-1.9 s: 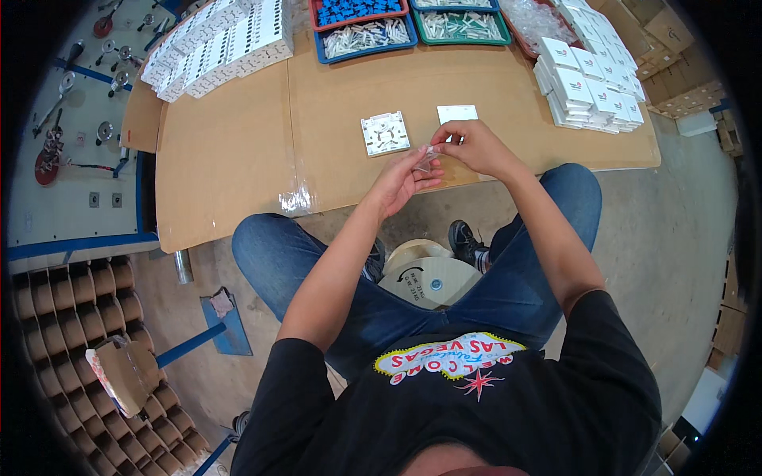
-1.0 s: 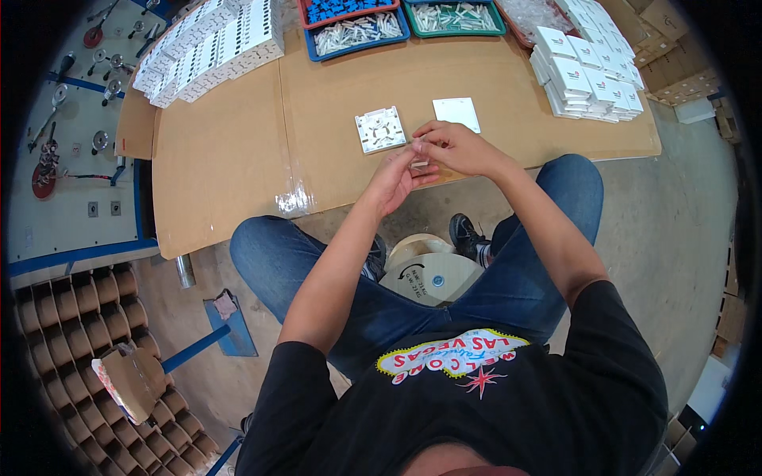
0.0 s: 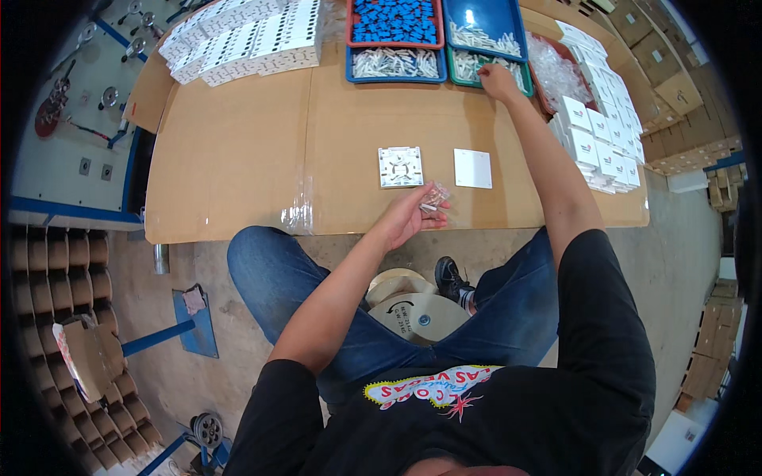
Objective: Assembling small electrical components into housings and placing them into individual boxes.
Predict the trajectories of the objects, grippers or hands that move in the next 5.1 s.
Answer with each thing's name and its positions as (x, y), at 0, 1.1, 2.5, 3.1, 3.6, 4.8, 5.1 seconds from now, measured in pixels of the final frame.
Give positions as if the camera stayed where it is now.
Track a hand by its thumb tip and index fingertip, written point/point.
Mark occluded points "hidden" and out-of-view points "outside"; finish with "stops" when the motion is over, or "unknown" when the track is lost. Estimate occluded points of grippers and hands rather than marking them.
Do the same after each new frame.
left hand: (426, 182)/(442, 193) (428, 180)/(444, 191) (433, 181)/(448, 191) (438, 182)/(453, 189) (442, 183)/(458, 191) (428, 180)/(443, 189) (428, 180)/(443, 187)
right hand: (479, 74)/(477, 72) (465, 172)/(459, 168) (453, 137)/(447, 140) (404, 75)/(398, 71) (428, 64)/(425, 59) (445, 192)/(442, 188) (439, 187)/(434, 189)

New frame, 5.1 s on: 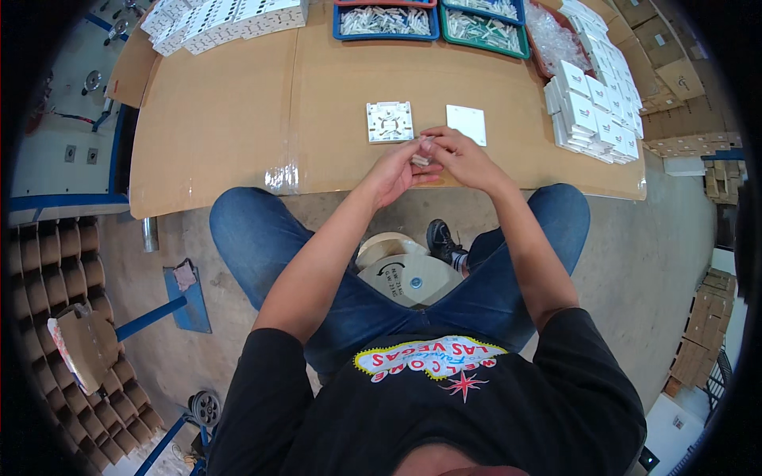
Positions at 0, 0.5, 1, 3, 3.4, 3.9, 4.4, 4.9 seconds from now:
small clear plastic bag: (421, 156) (425, 155) (432, 157) (422, 157) (431, 152) (433, 144) stops
left hand: (418, 138)/(433, 146) (419, 140)/(436, 150) (427, 141)/(443, 151) (418, 139)/(432, 148) (425, 141)/(429, 147) (428, 136)/(430, 135) (422, 132)/(426, 129) (419, 129)/(422, 128)
right hand: (429, 145)/(424, 147) (465, 42)/(465, 40) (461, 3)/outside (434, 145)/(438, 139) (445, 156)/(448, 155) (446, 146)/(444, 138) (447, 139)/(443, 135) (443, 139)/(439, 137)

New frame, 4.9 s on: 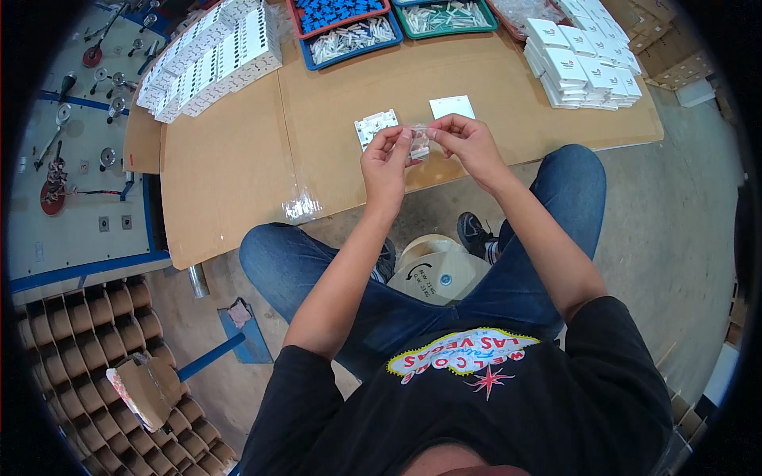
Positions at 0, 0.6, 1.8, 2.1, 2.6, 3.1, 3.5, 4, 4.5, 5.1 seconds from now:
left hand: (405, 132)/(409, 129) (405, 133)/(410, 134) (414, 136)/(415, 135) (413, 137)/(415, 138) (406, 137)/(416, 138) (412, 138)/(411, 128) (418, 145)/(413, 124) (411, 140)/(406, 125) (407, 141)/(405, 131) (412, 144)/(411, 132)

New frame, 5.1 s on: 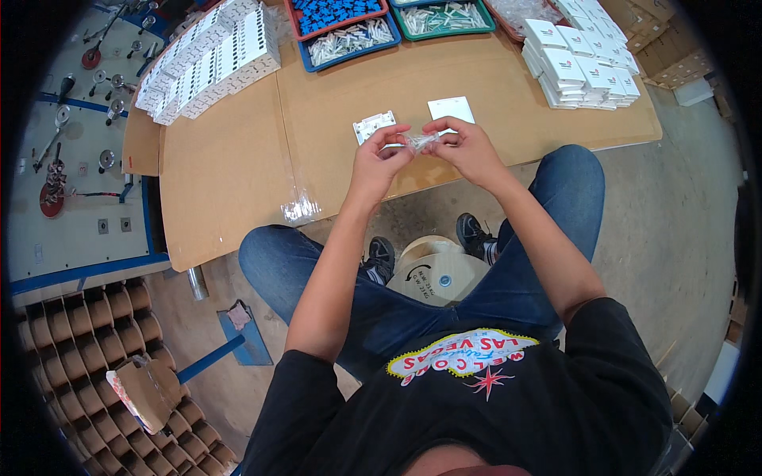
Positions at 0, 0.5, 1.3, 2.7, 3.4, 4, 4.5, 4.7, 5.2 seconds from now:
small clear plastic bag: (420, 143) (412, 145) (410, 147) (397, 146) (379, 135) (383, 140) stops
left hand: (411, 146)/(409, 134) (405, 151)/(407, 142) (400, 145)/(402, 136) (390, 148)/(390, 139) (371, 141)/(370, 134) (386, 156)/(377, 139) (385, 158)/(375, 143) (386, 161)/(374, 144) (394, 161)/(357, 123)
right hand: (430, 149)/(425, 134) (424, 157)/(422, 144) (428, 140)/(421, 139) (410, 147)/(409, 144) (392, 135)/(392, 131) (398, 136)/(397, 132) (402, 136)/(398, 135) (401, 139)/(398, 137) (408, 130)/(403, 128)

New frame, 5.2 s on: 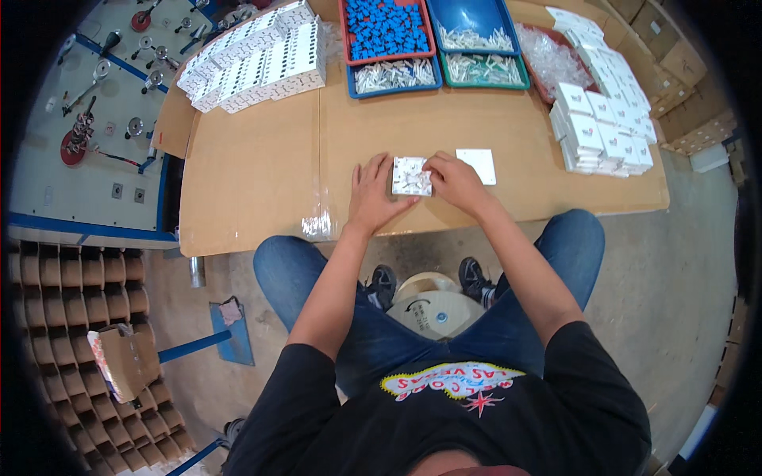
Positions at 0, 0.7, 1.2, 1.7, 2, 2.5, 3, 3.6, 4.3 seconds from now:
small blue connector: hidden hidden (426, 6) (419, 51) (453, 111) (422, 160) (408, 165) (403, 166) hidden
right hand: (433, 174)/(428, 171) (423, 17)/(424, 12) (426, 8)/outside (424, 47)/(417, 42) (458, 119)/(447, 102) (424, 170)/(419, 152) (411, 174)/(406, 158) (405, 173)/(406, 163) (408, 185)/(405, 169)

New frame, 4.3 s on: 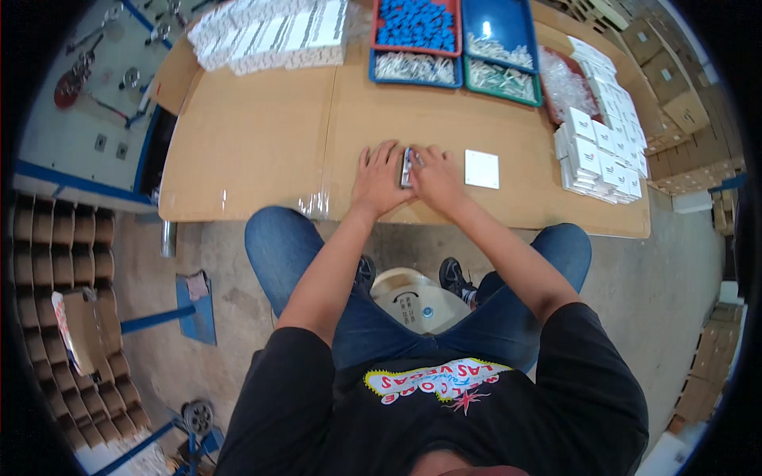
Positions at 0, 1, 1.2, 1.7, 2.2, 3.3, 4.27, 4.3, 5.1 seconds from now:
small clear plastic bag: (406, 174) (406, 154) (404, 176) (430, 186) (425, 193) hidden hidden hidden hidden
white square housing base: (412, 169) (409, 157) (408, 177) (435, 186) (428, 193) (423, 192) (439, 179) (439, 178) (453, 189)
white square cover plate: (481, 169) (481, 159) (504, 157) (504, 173) (455, 196) (441, 197) (437, 176) (437, 176) (447, 199)
small blue connector: hidden (404, 138) (418, 158) (447, 172) hidden hidden hidden hidden (428, 185)
left hand: (421, 192)/(403, 148) (392, 154)/(403, 137) (379, 168)/(410, 149) (406, 163)/(442, 160) (414, 171)/(444, 178) (411, 172)/(440, 178) (418, 171)/(428, 165) (419, 173)/(429, 165) (446, 197)/(447, 176)
right hand: (415, 174)/(415, 158) (486, 152)/(488, 141) (516, 147)/(506, 140) (533, 158)/(495, 143) (442, 217)/(453, 170) (429, 227)/(436, 179) (447, 189)/(463, 160) (451, 186)/(460, 165) (453, 201)/(450, 185)

